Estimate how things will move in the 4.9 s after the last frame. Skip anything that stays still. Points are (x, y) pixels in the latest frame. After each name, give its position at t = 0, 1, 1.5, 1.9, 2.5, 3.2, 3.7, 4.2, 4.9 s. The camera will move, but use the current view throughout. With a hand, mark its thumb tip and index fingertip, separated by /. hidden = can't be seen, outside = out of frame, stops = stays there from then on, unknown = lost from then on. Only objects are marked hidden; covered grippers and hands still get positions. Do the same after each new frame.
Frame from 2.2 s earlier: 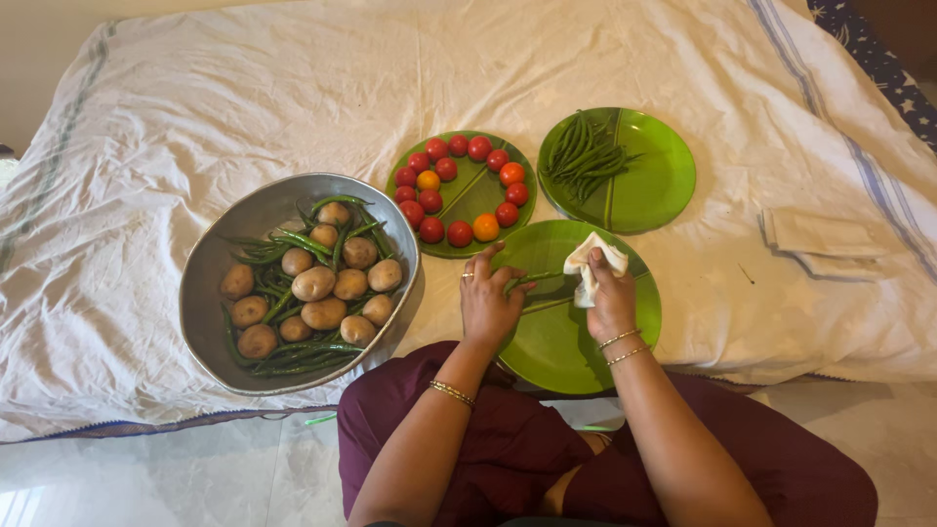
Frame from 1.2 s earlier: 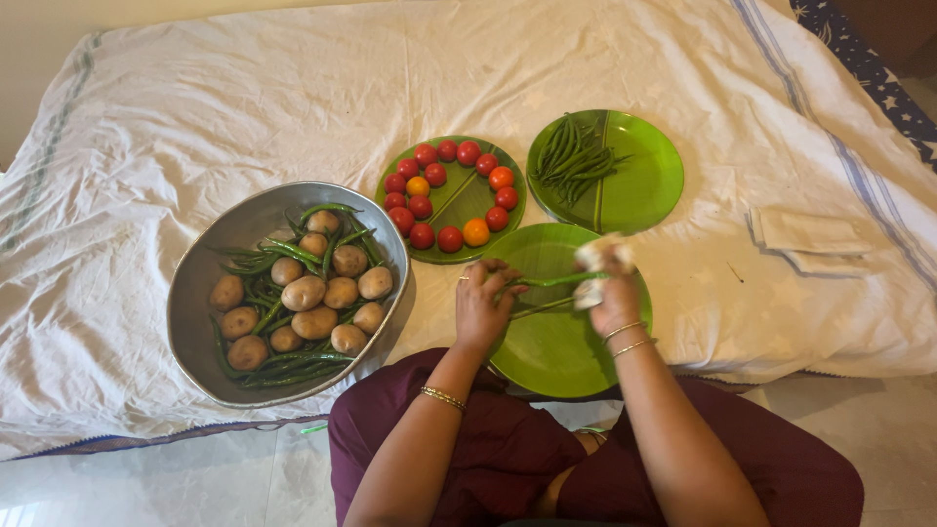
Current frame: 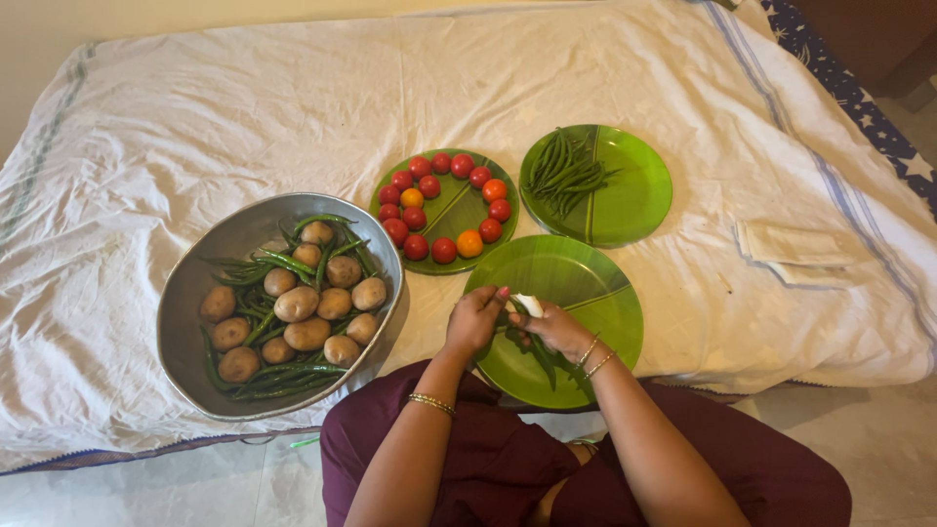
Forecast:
white wiping cloth: (527, 306) (549, 302) (524, 316) (538, 304) (530, 309) (537, 305) (542, 294) (597, 280) (521, 304)
long green chili: (533, 340) (504, 283) (507, 300) (549, 299) (481, 289) (450, 308) (528, 301) (532, 330) (525, 310)
left hand: (505, 289)/(500, 302) (448, 261)/(461, 271) (491, 276)/(497, 278) (499, 291)/(506, 296) (438, 261)/(446, 270) (433, 256)/(455, 262) (516, 286)/(526, 312) (532, 319)/(531, 334) (506, 289)/(502, 302)
right hand: (511, 317)/(513, 319) (540, 300)/(536, 309) (533, 319)/(508, 316) (536, 296)/(522, 291) (523, 309)/(512, 307) (527, 305)/(517, 303) (528, 296)/(522, 295) (613, 255)/(600, 255) (523, 319)/(517, 299)

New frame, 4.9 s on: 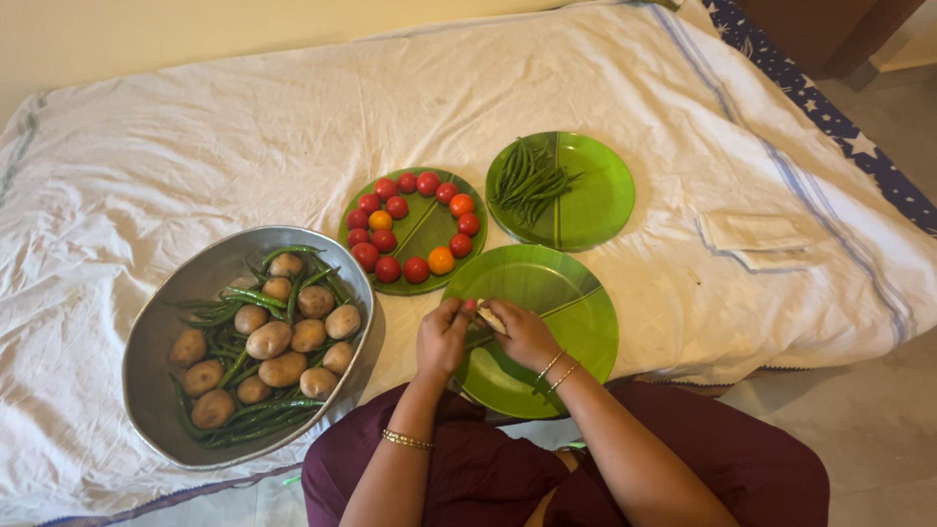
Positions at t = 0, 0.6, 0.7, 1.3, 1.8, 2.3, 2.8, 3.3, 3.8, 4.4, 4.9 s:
white wiping cloth: (489, 316) (502, 312) (505, 308) (507, 305) (510, 299) (503, 309) (507, 328) (511, 322) (511, 321) (518, 326) (516, 335)
long green chili: (486, 325) (459, 303) (458, 301) (493, 193) (528, 169) (527, 177) hidden hidden hidden hidden hidden
large oval potato: (268, 340) (268, 340) (268, 340) (268, 340) (268, 340) (268, 340) (268, 340) (268, 340) (268, 340) (274, 336) (284, 371)
left hand: (470, 303)/(469, 317) (408, 289)/(417, 300) (403, 290)/(414, 303) (464, 216)/(473, 219) (517, 186)/(509, 191) (438, 291)/(425, 262) (355, 453)/(336, 441) (365, 515)/(357, 509) (247, 465)/(241, 456) (288, 356)/(250, 336) (286, 403)/(270, 395)
right hand: (492, 331)/(484, 312) (490, 316)/(490, 324) (493, 310)/(491, 321) (493, 297)/(495, 307) (495, 302)/(489, 303) (488, 301)/(487, 306) (495, 351)/(506, 306) (496, 352)/(511, 296) (496, 353)/(512, 297) (501, 354)/(515, 298) (501, 360)/(515, 309)

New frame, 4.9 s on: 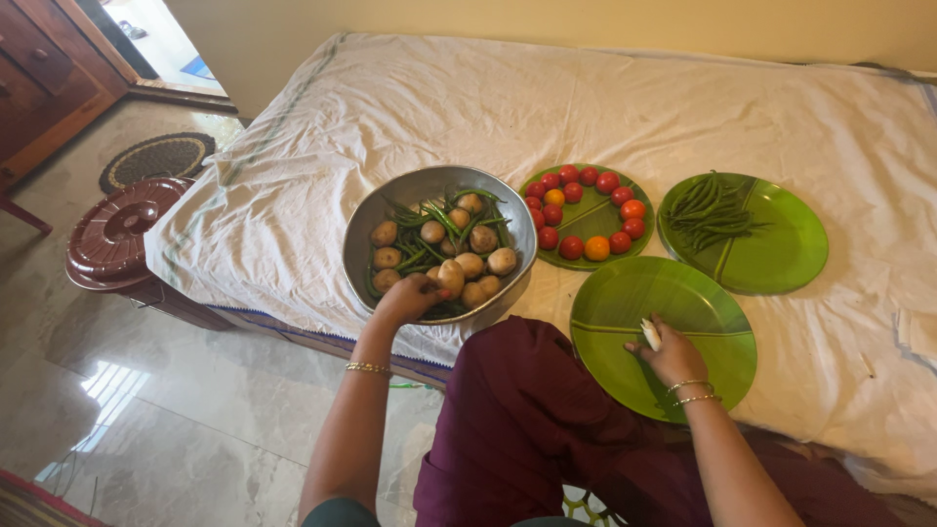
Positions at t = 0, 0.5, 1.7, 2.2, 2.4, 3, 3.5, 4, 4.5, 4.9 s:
white wiping cloth: (650, 334) (649, 339) (648, 342) (650, 341) (649, 341) (651, 342) (650, 342) (651, 345) (672, 324) (705, 318)
long curved green chili: hidden hidden hidden hidden hidden hidden (464, 226) (485, 213) (658, 303) (703, 304)
large oval potato: (449, 277) (448, 278) (449, 271) (448, 272) (448, 275) (498, 238) stops
left hand: (449, 296)/(436, 288) (435, 322)/(433, 294) (426, 288)/(424, 283) (442, 309)/(428, 283) (442, 309)/(430, 291) (471, 215)/(451, 202) (445, 198)/(424, 184) (426, 169)/(437, 158) (612, 278)/(626, 273) (646, 296)/(647, 300)
right hand: (627, 348)/(657, 313) (626, 348)/(651, 318) (627, 349)/(649, 323) (629, 351)/(650, 325) (628, 350)/(649, 325) (629, 349)/(651, 324) (627, 350)/(650, 326) (629, 353)/(651, 329) (659, 317)/(651, 317) (687, 303)/(681, 303)

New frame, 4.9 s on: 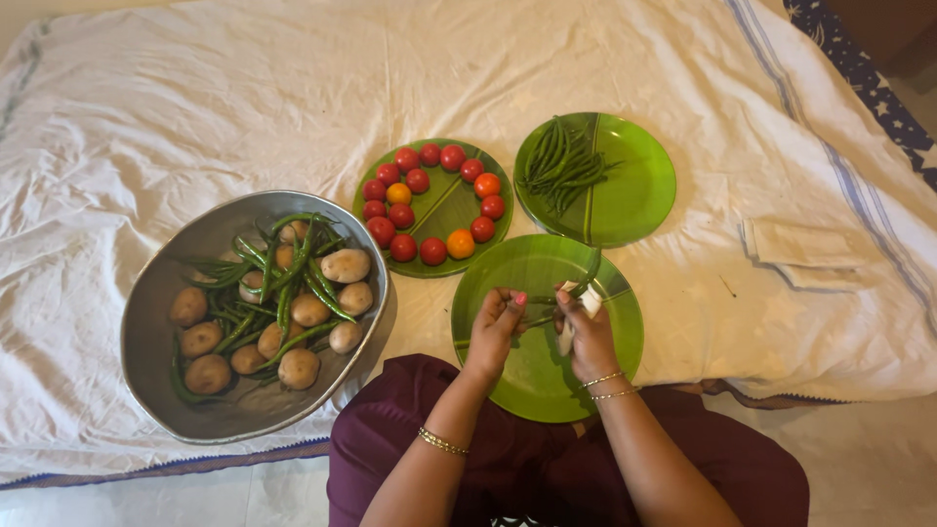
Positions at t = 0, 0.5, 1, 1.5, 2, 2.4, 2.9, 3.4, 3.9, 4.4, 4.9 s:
white wiping cloth: (583, 303) (565, 314) (572, 318) (567, 315) (554, 317) (570, 307) (553, 302) (539, 317) (541, 317) (536, 318) (546, 302)
long curved green chili: (577, 288) (583, 289) (563, 302) (522, 298) (496, 286) (507, 303) (536, 297) (532, 327) (522, 302) (502, 290) (513, 280)
left hand: (520, 297)/(523, 296) (531, 308)/(530, 311) (504, 290)/(503, 289) (510, 286)/(506, 283) (473, 275)/(470, 263) (501, 282)/(508, 262) (531, 305)/(535, 284) (530, 299)/(518, 318) (495, 284)/(500, 315) (446, 277)/(463, 295) (484, 277)/(494, 278)
right hand: (562, 295)/(556, 290) (541, 310)/(538, 302) (554, 306)/(548, 303) (549, 307)/(544, 304) (533, 319)/(529, 315) (554, 296)/(547, 292) (534, 304)/(536, 297) (544, 325)/(537, 300) (530, 318)/(534, 303) (531, 318)/(530, 306) (538, 306)/(533, 301)

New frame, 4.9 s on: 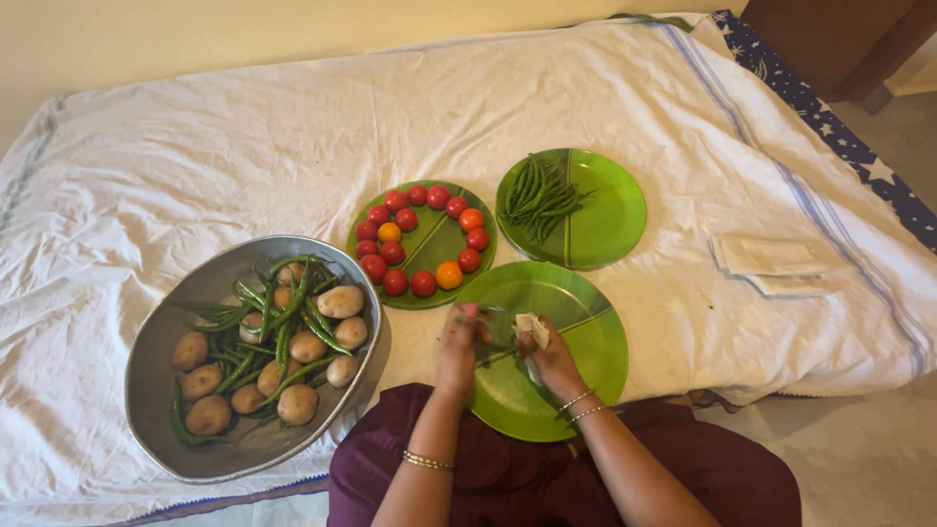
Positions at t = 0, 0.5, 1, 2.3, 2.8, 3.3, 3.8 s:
white wiping cloth: (531, 332) (534, 344) (561, 339) (571, 343) (542, 333) (545, 327) (573, 318)
long curved green chili: (498, 312) (566, 331) (542, 308) (484, 310) (521, 310) (553, 327) (521, 298)
left hand: (470, 311)/(479, 312) (518, 338)/(519, 328) (499, 324)/(491, 314) (455, 319)/(450, 310) (491, 328)/(482, 312) (520, 338)/(514, 327) (479, 309)/(478, 310)
right hand: (524, 336)/(520, 332) (534, 324)/(522, 329) (566, 306)/(556, 304) (588, 300)/(581, 303) (525, 334)/(519, 314) (535, 322)/(530, 317) (563, 308)/(558, 304)

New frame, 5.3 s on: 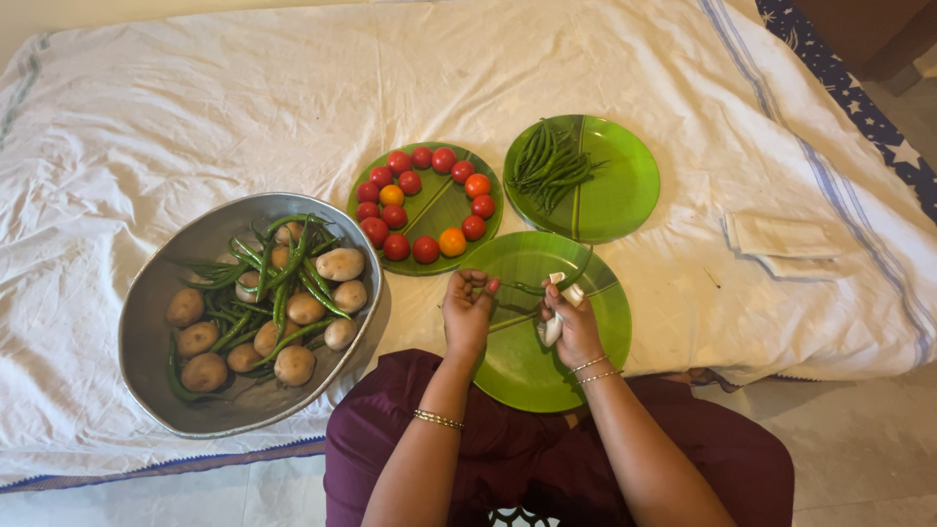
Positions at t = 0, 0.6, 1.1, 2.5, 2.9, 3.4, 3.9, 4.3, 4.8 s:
white wiping cloth: (562, 302) (549, 304) (565, 301) (554, 292) (530, 316) (522, 317) (523, 318) (536, 303) (537, 307)
long curved green chili: (553, 288) (518, 291) (496, 287) (539, 335) (524, 341) (513, 333) (486, 285) (474, 287) (554, 304)
left hand: (495, 283)/(484, 279) (506, 288)/(505, 278) (489, 279)/(490, 272) (511, 295)/(515, 296) (518, 296)/(508, 317) (497, 286)/(496, 309) (435, 272)/(452, 283) (457, 266)/(468, 274) (520, 303)/(525, 299)
right hand: (550, 289)/(545, 286) (540, 296)/(533, 292) (586, 275)/(561, 269) (544, 291)/(534, 287) (522, 321)/(519, 306) (513, 323)/(514, 314) (512, 323)/(510, 316) (525, 305)/(517, 301) (541, 298)/(524, 296)

